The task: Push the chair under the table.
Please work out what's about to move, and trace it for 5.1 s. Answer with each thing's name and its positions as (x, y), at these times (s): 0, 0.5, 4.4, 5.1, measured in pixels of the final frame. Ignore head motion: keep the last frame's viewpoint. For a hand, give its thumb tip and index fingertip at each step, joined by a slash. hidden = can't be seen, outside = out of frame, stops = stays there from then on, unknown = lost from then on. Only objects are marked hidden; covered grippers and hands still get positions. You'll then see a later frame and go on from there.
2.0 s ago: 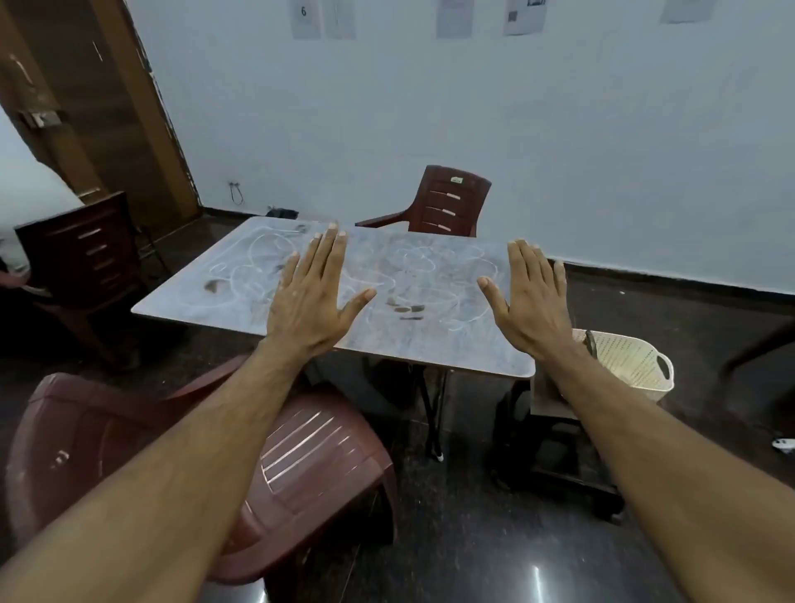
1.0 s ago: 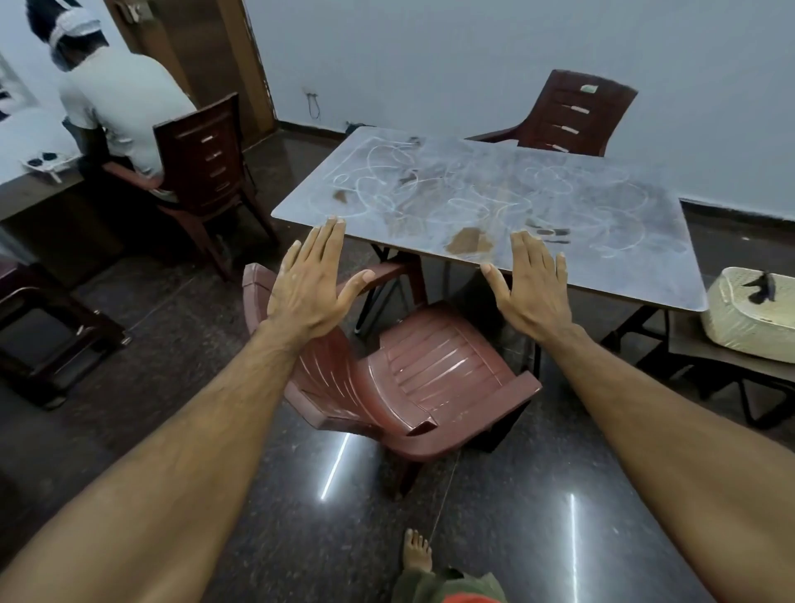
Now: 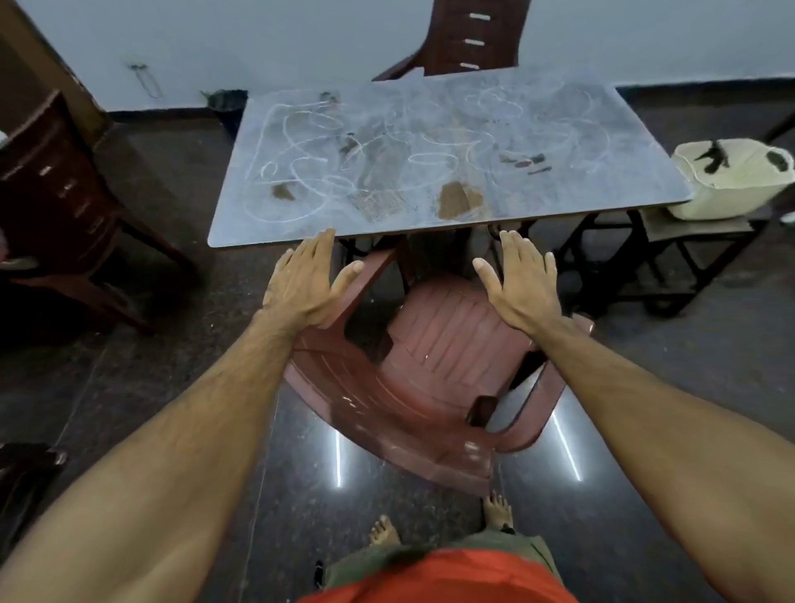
maroon plastic armchair: (416, 379) (427, 374) (456, 329) (452, 324)
left hand: (356, 260)/(327, 229) (338, 325)/(317, 309) (412, 307)/(412, 319) (386, 303)/(399, 304)
right hand: (480, 260)/(504, 235) (479, 345)/(512, 331) (572, 310)/(560, 319) (574, 297)/(553, 314)

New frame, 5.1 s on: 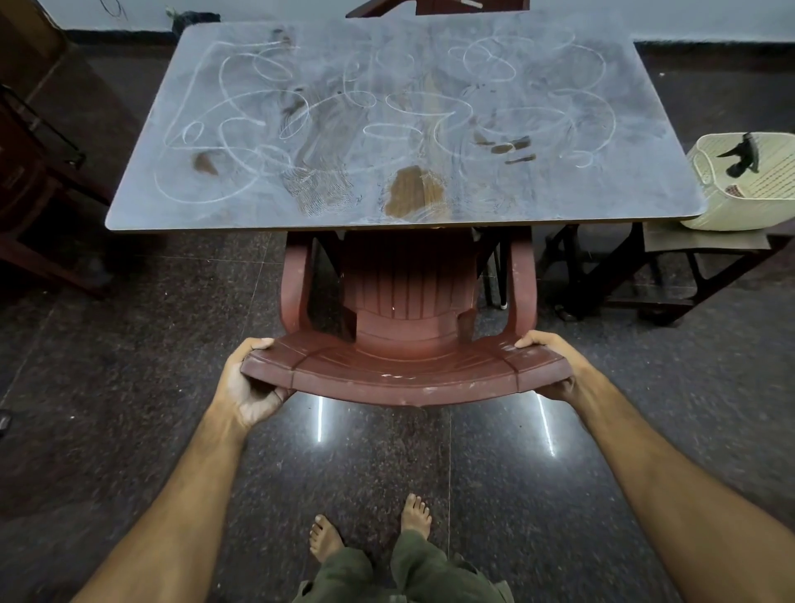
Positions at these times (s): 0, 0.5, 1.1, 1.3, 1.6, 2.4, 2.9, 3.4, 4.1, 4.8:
left hand: (278, 340)/(293, 343) (274, 335)/(293, 336) (275, 331)/(294, 337) (265, 328)/(284, 337) (295, 349)/(290, 341) (284, 341)/(283, 344) (283, 341)/(279, 348) (283, 342)/(283, 348) (284, 345)/(281, 347) (289, 311)/(258, 275)
right hand: (514, 350)/(499, 353) (511, 338)/(497, 343) (511, 331)/(504, 340) (517, 322)/(510, 334) (524, 349)/(515, 342) (525, 338)/(521, 342) (530, 341)/(524, 356) (532, 342)/(528, 354) (534, 341)/(535, 324) (442, 299)/(472, 268)

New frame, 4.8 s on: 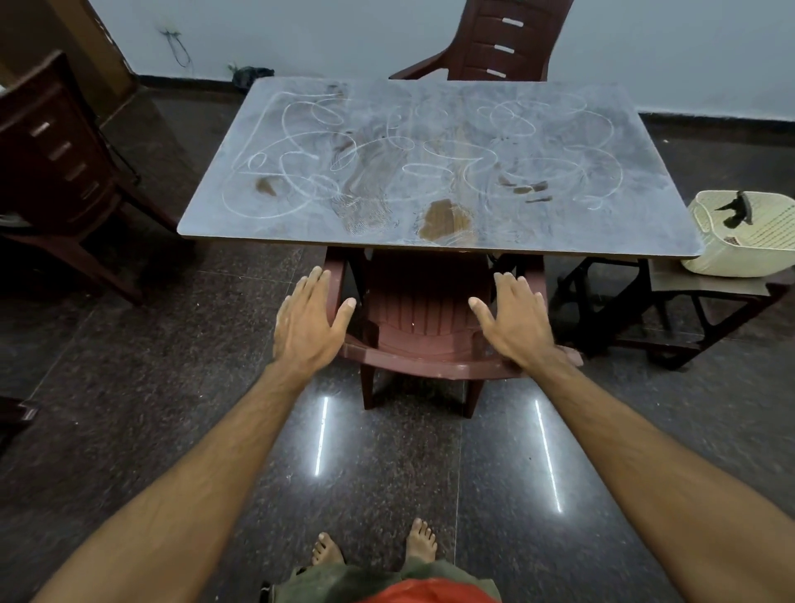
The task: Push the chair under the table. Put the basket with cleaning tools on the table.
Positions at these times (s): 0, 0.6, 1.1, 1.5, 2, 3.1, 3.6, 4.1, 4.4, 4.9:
left hand: (347, 299)/(322, 269) (182, 237)/(134, 190) (74, 197)/(25, 145) (65, 152)/(19, 106) (75, 94)/(43, 57) (84, 15)/outside outside outside outside outside
right hand: (473, 300)/(498, 278) (269, 222)/(301, 173) (150, 179)/(184, 132) (136, 140)/(167, 102) (138, 92)/(170, 64) (141, 21)/(174, 3) outside outside outside outside

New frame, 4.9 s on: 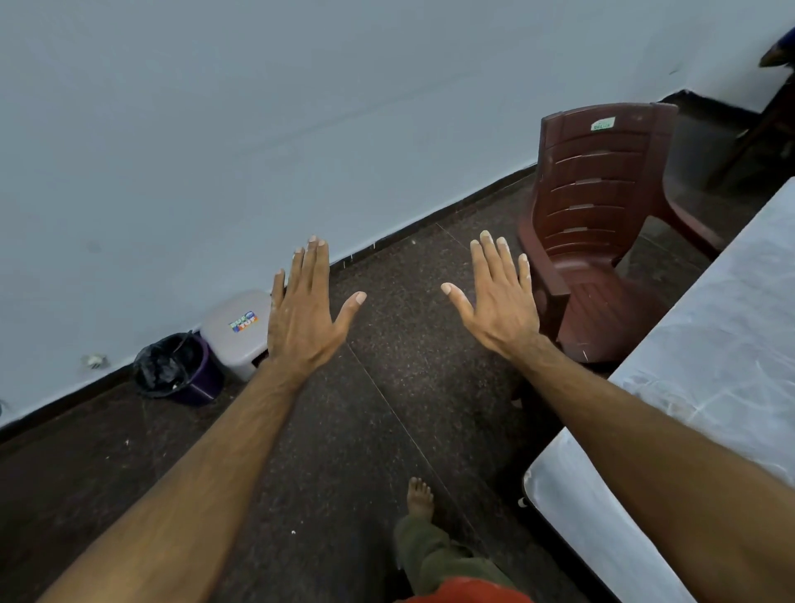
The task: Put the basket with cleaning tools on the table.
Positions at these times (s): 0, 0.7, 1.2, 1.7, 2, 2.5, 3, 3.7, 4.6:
left hand: (359, 291)/(319, 241) (373, 167)/(350, 135) (376, 116)/(368, 89) (400, 90)/(398, 63) (429, 70)/(430, 44) (482, 58)/(488, 36) (516, 48)/(533, 28) (576, 48)/(600, 34) (634, 75)/(671, 79)
right hand: (450, 282)/(479, 241) (438, 182)/(466, 159) (430, 140)/(462, 126) (443, 112)/(475, 101) (469, 85)/(500, 77) (511, 73)/(542, 67) (534, 67)/(567, 67) (583, 72)/(613, 79) (615, 100)/(627, 119)

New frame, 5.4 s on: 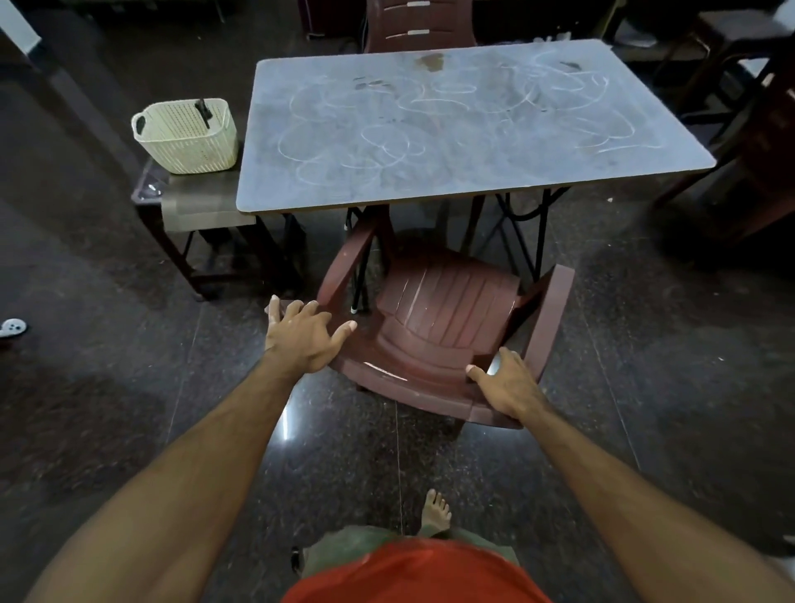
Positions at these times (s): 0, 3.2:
maroon plastic armchair with sticker: (429, 342) (474, 302)
left hand: (350, 320)/(328, 322) (413, 299)/(424, 298)
right hand: (466, 364)/(492, 358) (584, 300)/(584, 306)

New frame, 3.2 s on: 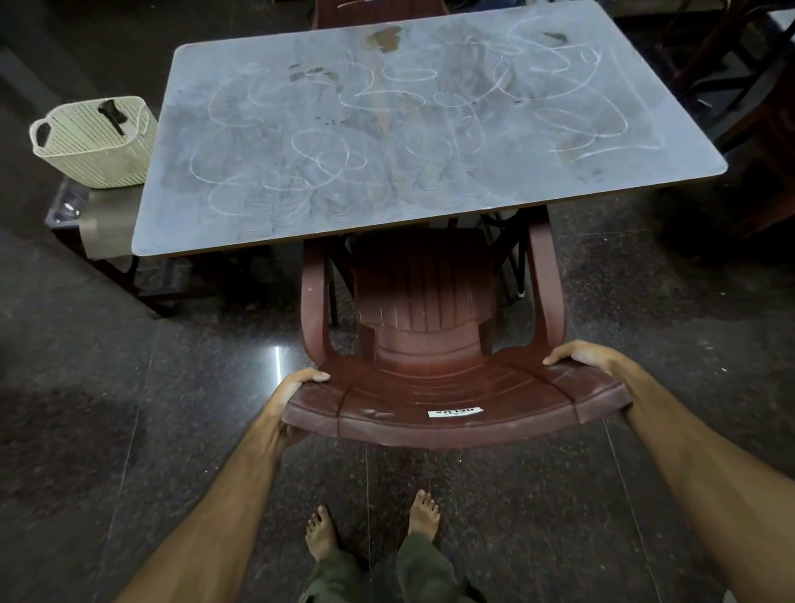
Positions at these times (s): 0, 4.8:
maroon plastic armchair with sticker: (429, 348) (476, 319)
left hand: (329, 381)/(338, 386) (380, 354)/(390, 361)
right hand: (547, 370)/(547, 378) (583, 323)/(575, 331)

